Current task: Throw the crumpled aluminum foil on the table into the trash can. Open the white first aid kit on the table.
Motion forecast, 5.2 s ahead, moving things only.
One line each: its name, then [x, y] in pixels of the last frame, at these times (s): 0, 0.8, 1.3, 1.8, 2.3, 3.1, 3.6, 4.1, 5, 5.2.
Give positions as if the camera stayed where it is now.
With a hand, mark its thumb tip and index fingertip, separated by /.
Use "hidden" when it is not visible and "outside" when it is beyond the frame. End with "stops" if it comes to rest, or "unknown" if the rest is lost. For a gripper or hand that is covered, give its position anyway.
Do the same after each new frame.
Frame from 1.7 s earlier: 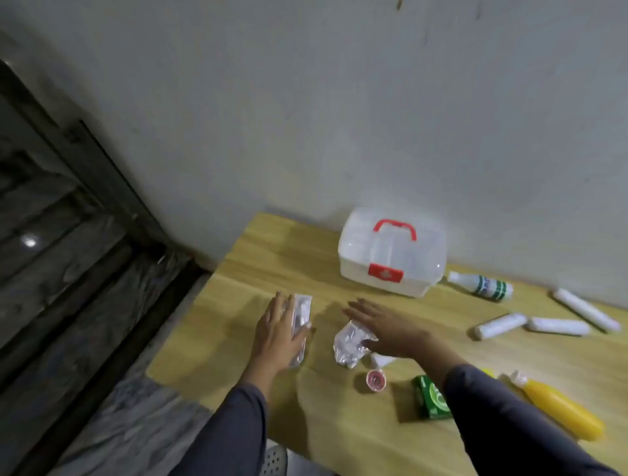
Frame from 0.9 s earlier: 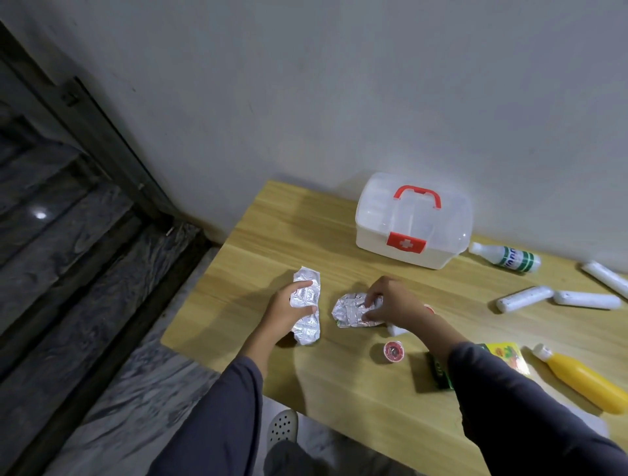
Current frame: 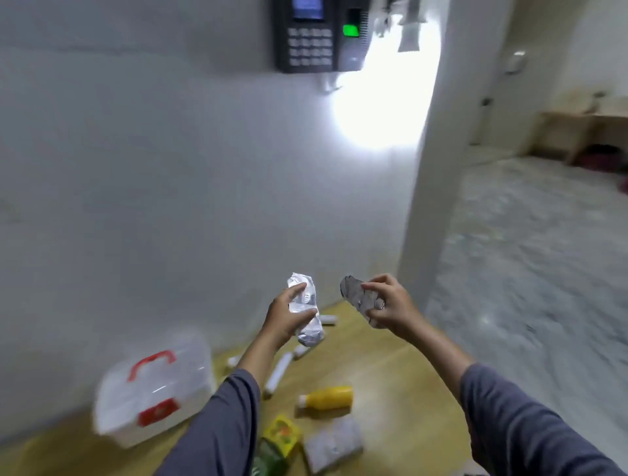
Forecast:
long crumpled aluminum foil: [305, 308] outside hidden hidden hidden hidden hidden hidden hidden hidden
crumpled aluminum foil wad: [360, 297] outside hidden hidden hidden hidden hidden hidden hidden hidden
white first aid kit with red handle: [157, 390] [157, 390] [157, 390] [157, 390] [157, 390] [157, 390] [156, 384] [163, 391] [170, 392] [173, 392]
left hand: [318, 315]/[305, 288] outside outside [546, 395]/[528, 364] [293, 336]/[282, 310] [143, 424]/[111, 383] [145, 426]/[95, 393] [155, 428]/[104, 412] [160, 423]/[122, 406] [159, 422]/[116, 406]
right hand: [371, 313]/[362, 289] outside outside [578, 416]/[598, 394] [330, 339]/[332, 311] [178, 415]/[161, 376] [162, 410]/[160, 403] [164, 402]/[163, 398] [149, 333]/[146, 328] [150, 309]/[149, 301]

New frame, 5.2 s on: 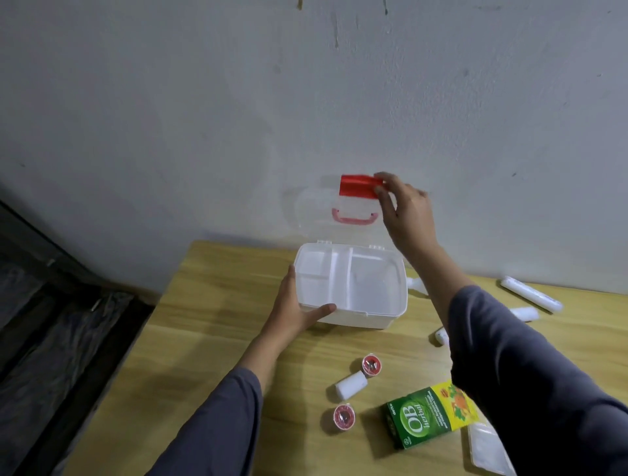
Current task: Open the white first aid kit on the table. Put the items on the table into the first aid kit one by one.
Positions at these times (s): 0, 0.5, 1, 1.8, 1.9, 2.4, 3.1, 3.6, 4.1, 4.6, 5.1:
white first aid kit with red handle: [350, 280] [352, 287] [347, 292] [345, 275] stops
green and yellow medicine box: [432, 412] [432, 412] [432, 412] [426, 400] [419, 382] [399, 291] [364, 295] [367, 294] [369, 320] stops
flat translucent plastic case: [488, 449] [488, 449] [488, 449] [488, 449] [488, 449] [488, 449] [488, 449] [488, 449] [488, 449] [497, 468] [397, 339]
left hand: [342, 307]/[303, 264] [331, 315]/[298, 271] [340, 327]/[303, 277] [334, 300]/[281, 259] [325, 300]/[271, 260] [336, 321]/[286, 273] [339, 318]/[316, 265] [335, 312]/[312, 260] [345, 314]/[297, 272] [330, 306]/[287, 281] [341, 311]/[297, 269]
right hand: [380, 188]/[378, 177] [412, 192]/[413, 190] [403, 197]/[404, 192] [418, 432]/[409, 366] [416, 410]/[406, 353] [387, 306]/[403, 265] [367, 306]/[356, 275] [361, 304]/[354, 281] [396, 340]/[396, 317] outside/[470, 417] [373, 329]/[385, 280]

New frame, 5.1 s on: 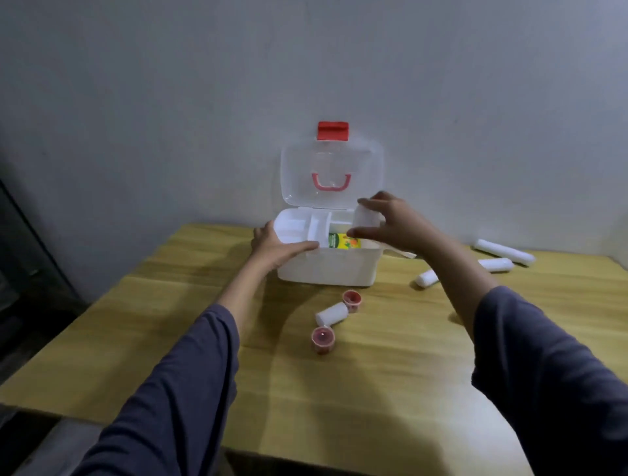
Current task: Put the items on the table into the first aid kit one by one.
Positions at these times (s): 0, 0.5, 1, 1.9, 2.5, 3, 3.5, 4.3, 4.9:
flat translucent plastic case: [367, 222] [341, 225] [347, 229] [344, 232] [344, 232] [344, 232] hidden hidden hidden
white bottle with green label: [414, 243] [414, 243] [414, 243] [414, 243] [406, 246] [359, 212] [338, 232] stops
yellow bottle with white cap: [512, 316] [512, 316] [512, 316] [512, 316] [512, 316] [512, 316] [512, 316] [499, 311] [364, 225]
left hand: [320, 244]/[280, 222] [320, 247]/[300, 216] [319, 248]/[303, 217] [320, 247]/[306, 216] [321, 245]/[304, 215] [321, 247]/[304, 218] [319, 248]/[305, 220] [322, 245]/[298, 222] [325, 246]/[296, 221]
right hand: [347, 232]/[358, 199] [331, 240]/[334, 218] [354, 246]/[348, 219] [369, 217]/[368, 204] [408, 248]/[406, 231] [355, 215]/[361, 198] [334, 241]/[339, 233] [465, 298]/[462, 302] [355, 210]/[364, 201]

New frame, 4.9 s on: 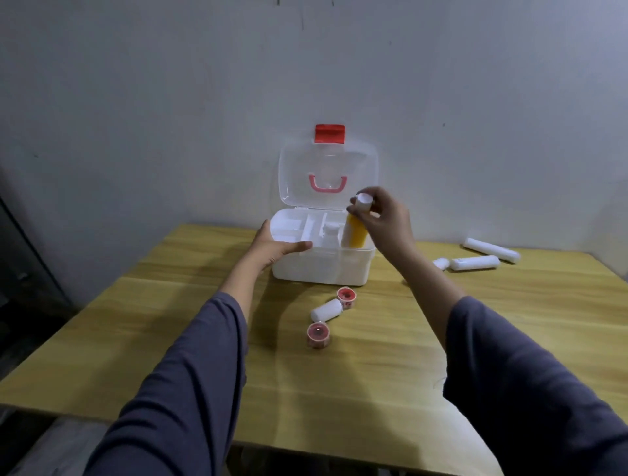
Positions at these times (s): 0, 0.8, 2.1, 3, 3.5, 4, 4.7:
yellow bottle with white cap: [357, 224] [350, 240] stops
pair of white gauze rolls: [454, 264] [454, 264] [397, 279] [376, 287] [393, 270] [372, 205] [370, 230]
right hand: [349, 209]/[357, 200] [348, 234]/[346, 226] [393, 271]/[397, 269] [374, 288]/[373, 268] [402, 278]/[399, 266] [368, 201]/[373, 196] [369, 220]/[366, 213]

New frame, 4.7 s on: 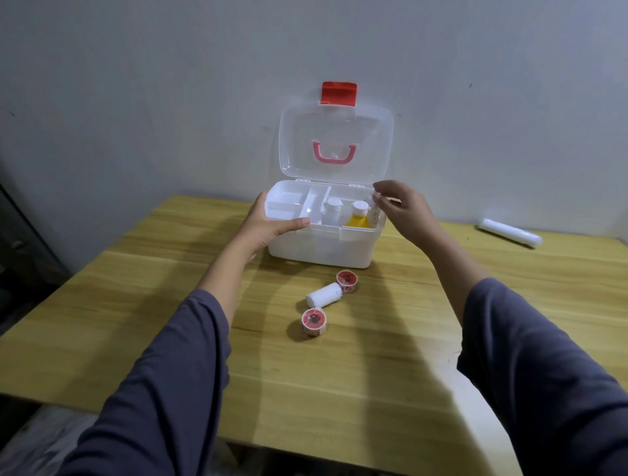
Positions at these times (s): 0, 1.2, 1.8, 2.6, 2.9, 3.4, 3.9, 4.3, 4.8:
long white gauze roll: [510, 233] [510, 233] [446, 256] [313, 297] [319, 291] [302, 178] [282, 191] [308, 185] [320, 197]
short white bandage roll: [324, 295] [324, 295] [324, 295] [324, 295] [315, 301] [300, 254] [287, 209] [284, 214] [284, 214]
left hand: [314, 222]/[285, 194] [309, 224]/[288, 197] [311, 221]/[288, 195] [310, 222]/[285, 193] [312, 222]/[285, 192] [316, 221]/[284, 198] [314, 219]/[288, 208] [319, 220]/[281, 196] [315, 222]/[280, 196]
right hand: [376, 196]/[373, 188] [498, 237]/[498, 226] [434, 266]/[438, 247] [322, 308]/[306, 280] [325, 303]/[312, 280] [306, 184]/[301, 160] [282, 192]/[281, 196] [310, 186]/[318, 193] [316, 188]/[321, 166]

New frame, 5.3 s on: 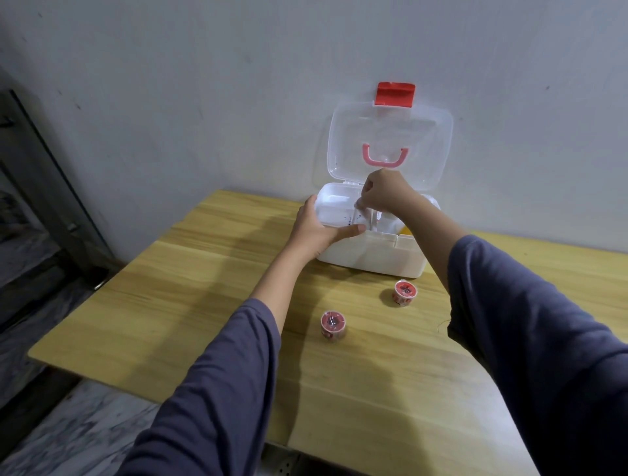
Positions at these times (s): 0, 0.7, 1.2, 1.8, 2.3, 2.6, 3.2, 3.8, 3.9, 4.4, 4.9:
red and white tape roll: [404, 292] [408, 297] [403, 247] [396, 179] [360, 193] [346, 198] stops
red and white tape roll: [333, 325] [333, 325] [322, 323] [328, 247] [332, 195] [331, 196] [330, 198] [336, 187] [335, 189] [332, 198] [334, 194]
left hand: [372, 230]/[325, 196] [370, 230]/[331, 197] [368, 227]/[329, 197] [371, 224]/[330, 202] [369, 227]/[328, 198] [358, 231]/[315, 198] [371, 229]/[324, 198] [360, 227]/[315, 195] [360, 227]/[315, 194] [359, 229]/[322, 196] [368, 228]/[332, 197]
right hand: [362, 206]/[368, 201] [401, 287]/[401, 283] [310, 336]/[312, 318] [373, 168]/[377, 180] [329, 201]/[333, 179] [347, 202]/[345, 192] [328, 197]/[335, 185] [330, 189]/[334, 181] [329, 193]/[332, 184] [332, 199]/[330, 190] [431, 105]/[433, 102]

